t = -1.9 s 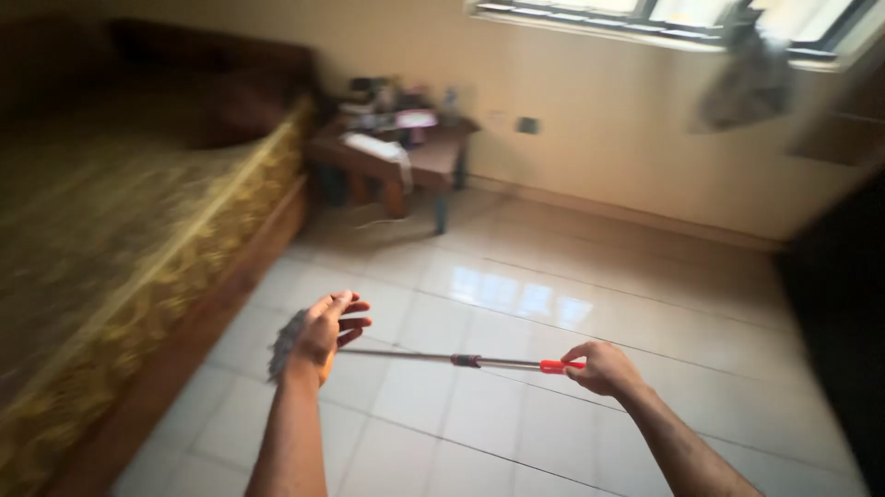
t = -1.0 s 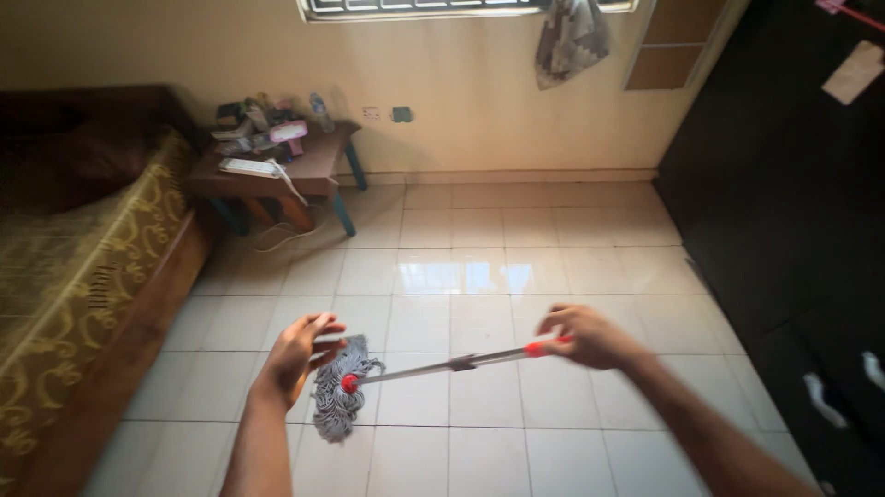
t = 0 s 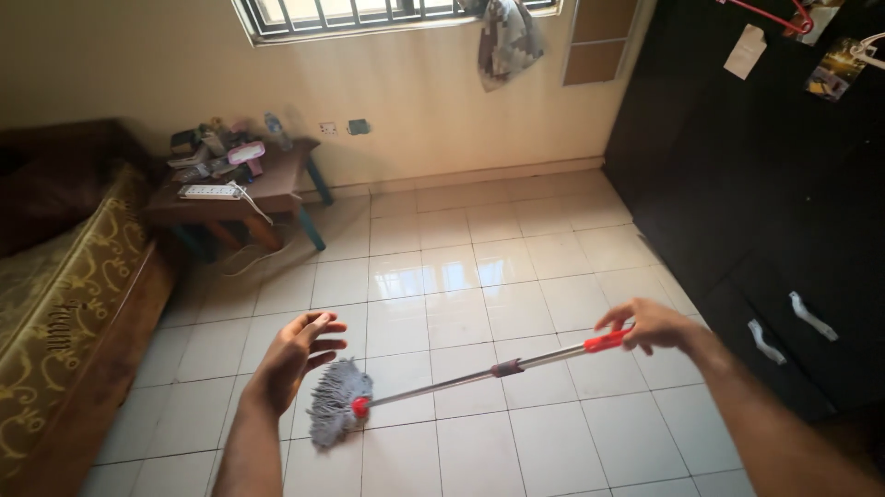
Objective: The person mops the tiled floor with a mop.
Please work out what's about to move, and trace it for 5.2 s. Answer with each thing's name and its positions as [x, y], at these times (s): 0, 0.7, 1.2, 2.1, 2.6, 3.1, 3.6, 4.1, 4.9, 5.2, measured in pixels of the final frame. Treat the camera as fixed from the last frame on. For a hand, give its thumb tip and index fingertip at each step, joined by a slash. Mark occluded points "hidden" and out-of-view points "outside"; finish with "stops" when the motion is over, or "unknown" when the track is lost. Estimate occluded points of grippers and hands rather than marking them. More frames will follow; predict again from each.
grey string mop with metal handle and red grip: [463, 380] [265, 464] outside outside outside outside outside outside outside outside
left hand: [325, 315]/[338, 319] outside outside outside outside outside outside outside outside outside
right hand: [623, 351]/[597, 338] [372, 473]/[360, 453] outside outside outside outside outside outside outside outside

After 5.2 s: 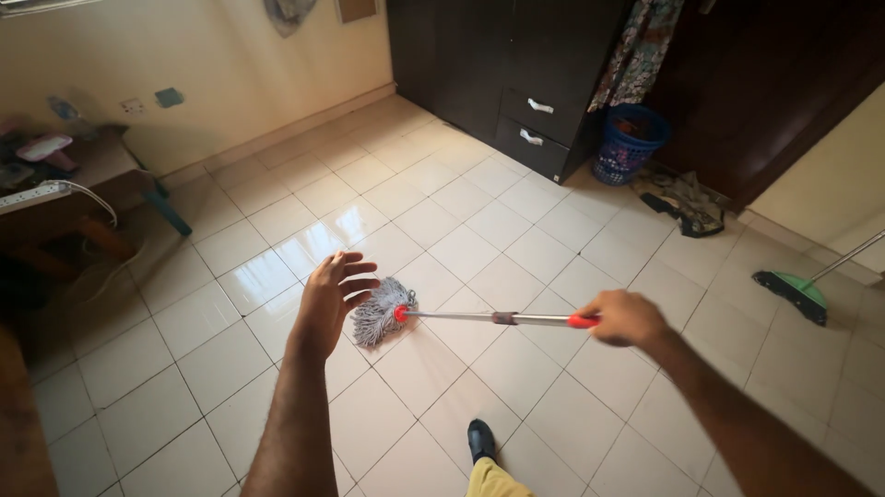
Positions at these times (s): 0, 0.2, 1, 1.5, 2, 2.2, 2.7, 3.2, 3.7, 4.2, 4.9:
grey string mop with metal handle and red grip: [476, 318] [448, 310] [392, 222] [434, 239] [482, 292] [461, 288] [431, 222] [429, 180] [464, 207] [460, 254] [453, 174]
left hand: [339, 257]/[363, 258] [327, 270]/[349, 272] [277, 250]/[298, 255] [321, 226]/[340, 233] [306, 246]/[329, 254] [293, 252]/[316, 257] [292, 221]/[313, 229] [297, 186]/[314, 199] [344, 165]/[361, 177] [323, 185]/[343, 198] [351, 166]/[365, 180]
right hand: [601, 331]/[577, 315] [550, 335]/[528, 324] [461, 247]/[447, 241] [530, 254]/[520, 246] [599, 320]/[590, 304] [551, 321]/[547, 311] [502, 251]/[490, 250] [487, 213]/[480, 211] [559, 231]/[548, 225] [548, 292]/[547, 283] [491, 184]/[496, 187]

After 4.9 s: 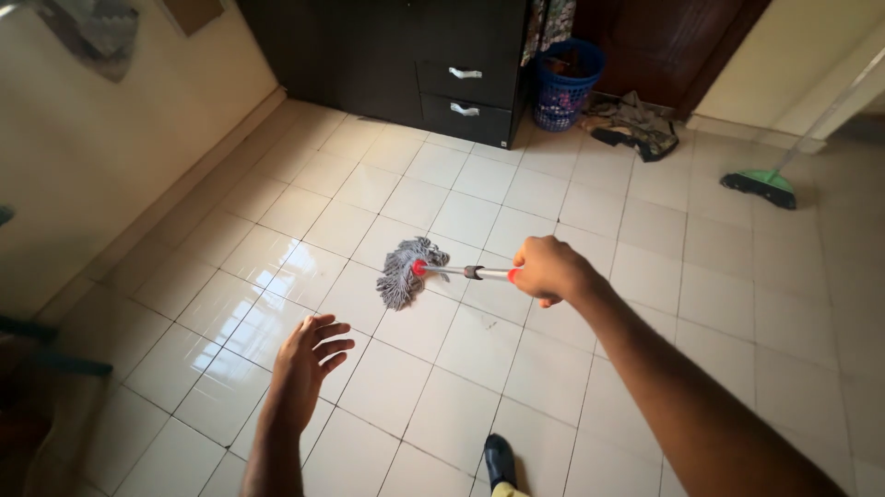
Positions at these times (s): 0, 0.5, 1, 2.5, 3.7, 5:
grey string mop with metal handle and red grip: [456, 271] [431, 212] [488, 239] [481, 200] [402, 88] [394, 49]
left hand: [310, 319]/[335, 319] [304, 281]/[326, 285] [365, 259]/[384, 264] [385, 207]/[404, 215] [311, 50]/[328, 61] [315, 4]/[325, 18]
right hand: [518, 276]/[519, 268] [488, 248]/[495, 260] [598, 261]/[584, 259] [536, 231]/[536, 230] [444, 112]/[443, 110] [453, 63]/[444, 59]

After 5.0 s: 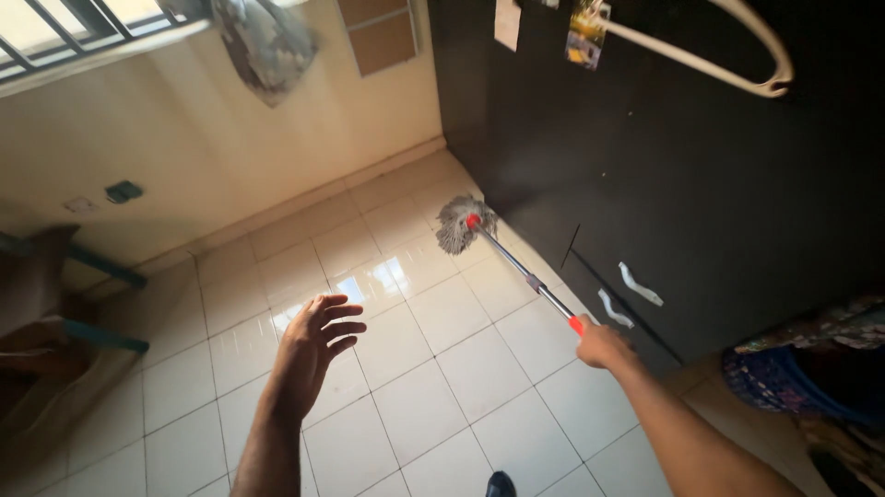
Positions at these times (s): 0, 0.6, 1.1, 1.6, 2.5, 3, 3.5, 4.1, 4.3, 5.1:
grey string mop with metal handle and red grip: [514, 262] [583, 387] outside outside outside [752, 482] outside [795, 404] [746, 368] outside
left hand: [320, 299]/[347, 299] outside/[393, 496] outside outside outside outside [752, 470]/[755, 462] outside outside outside
right hand: [585, 344]/[580, 315] [730, 479]/[720, 454] outside outside outside outside outside outside [850, 424]/[833, 403] outside

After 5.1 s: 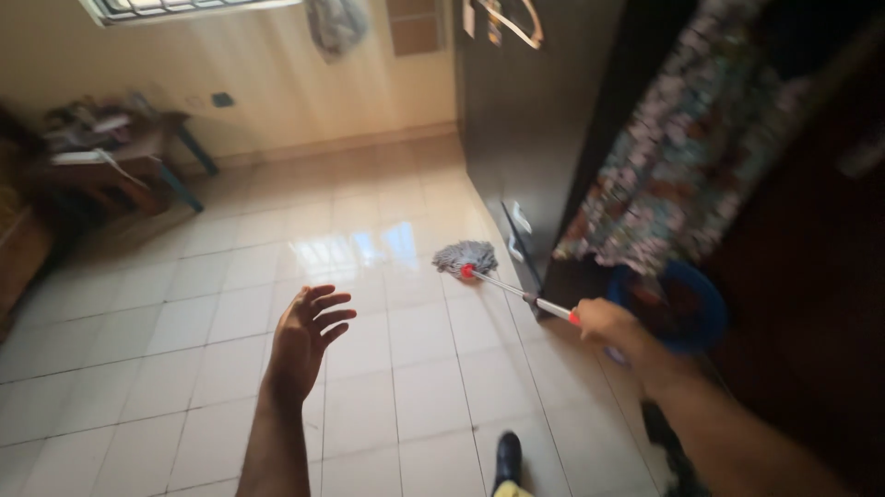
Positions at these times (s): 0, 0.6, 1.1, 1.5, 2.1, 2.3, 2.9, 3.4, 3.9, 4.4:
grey string mop with metal handle and red grip: [509, 289] [536, 364] [517, 281] [504, 241] [526, 280] [540, 317] [572, 388] [538, 315] [503, 245] [484, 268]
left hand: [305, 291]/[334, 290] [384, 312]/[412, 312] [374, 278]/[396, 281] [351, 278]/[372, 282] [376, 284]/[398, 286] [384, 306]/[411, 308] [388, 349]/[418, 346] [367, 305]/[397, 303] [217, 207]/[267, 185] [207, 290]/[246, 266]
right hand: [591, 337]/[578, 327] [619, 423]/[612, 410] [568, 330]/[566, 322] [556, 293]/[550, 282] [587, 325]/[591, 329] [608, 363]/[616, 370] [684, 444]/[667, 428] [624, 370]/[630, 355] [578, 284]/[582, 283] [545, 341]/[550, 339]

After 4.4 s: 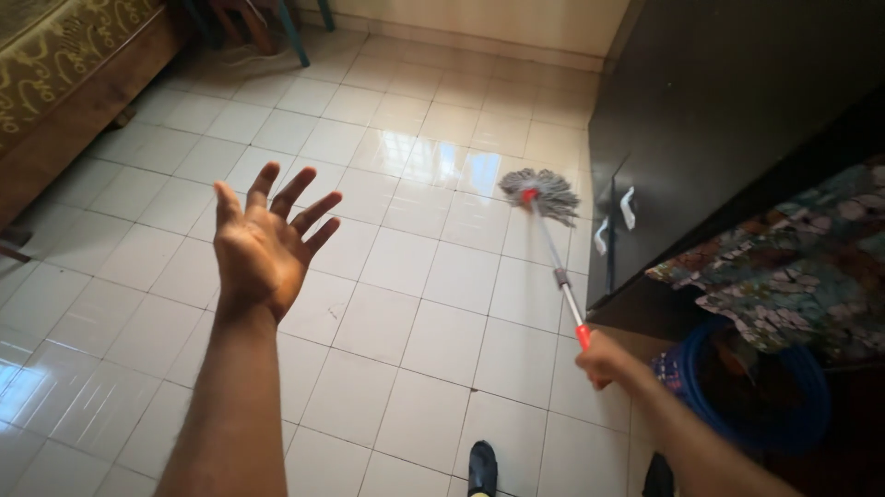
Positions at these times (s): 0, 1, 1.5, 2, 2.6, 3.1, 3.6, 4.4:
grey string mop with metal handle and red grip: [552, 251] [412, 387] [371, 301] [269, 214] [170, 188] [104, 156] [34, 117] outside
left hand: [211, 183]/[278, 164] outside outside outside outside outside outside outside
right hand: [582, 359]/[588, 360] [550, 450]/[540, 415] [524, 314]/[489, 298] [386, 196]/[363, 199] [271, 165]/[257, 169] [199, 127]/[191, 132] [125, 91]/[115, 95] [77, 113]/[69, 117]

